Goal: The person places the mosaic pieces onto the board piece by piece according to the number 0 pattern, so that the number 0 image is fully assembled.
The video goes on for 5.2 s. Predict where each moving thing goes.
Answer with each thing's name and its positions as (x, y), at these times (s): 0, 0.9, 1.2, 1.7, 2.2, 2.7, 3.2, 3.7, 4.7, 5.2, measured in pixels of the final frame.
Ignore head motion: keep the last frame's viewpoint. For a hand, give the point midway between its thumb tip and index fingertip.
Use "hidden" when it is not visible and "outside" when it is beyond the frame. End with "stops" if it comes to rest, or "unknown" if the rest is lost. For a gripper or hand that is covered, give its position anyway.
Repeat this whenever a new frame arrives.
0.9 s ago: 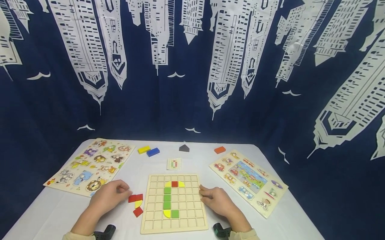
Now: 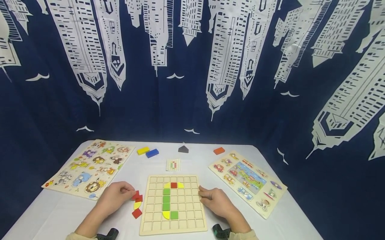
red square mosaic tile: (135, 195) (180, 191) stops
red square mosaic tile: (139, 199) (139, 199) (139, 199) (139, 199) (139, 199) (140, 198) (139, 198) (160, 194) (182, 198) (184, 196)
left hand: (140, 192) (182, 188) (183, 189) (178, 185) (141, 197) (142, 199) (141, 196) (163, 191) (186, 197) (187, 195)

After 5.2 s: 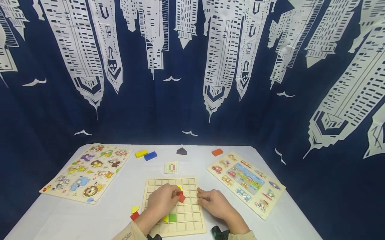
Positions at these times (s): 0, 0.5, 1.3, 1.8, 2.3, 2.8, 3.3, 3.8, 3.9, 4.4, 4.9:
red square mosaic tile: (135, 217) (135, 217) (137, 216) (134, 212) (133, 214) (151, 210) (179, 202) (181, 209) stops
left hand: (184, 197) (183, 201) (137, 217) (137, 214) (136, 213) (155, 207) (181, 200) (184, 208) (183, 207) (138, 199) (141, 205)

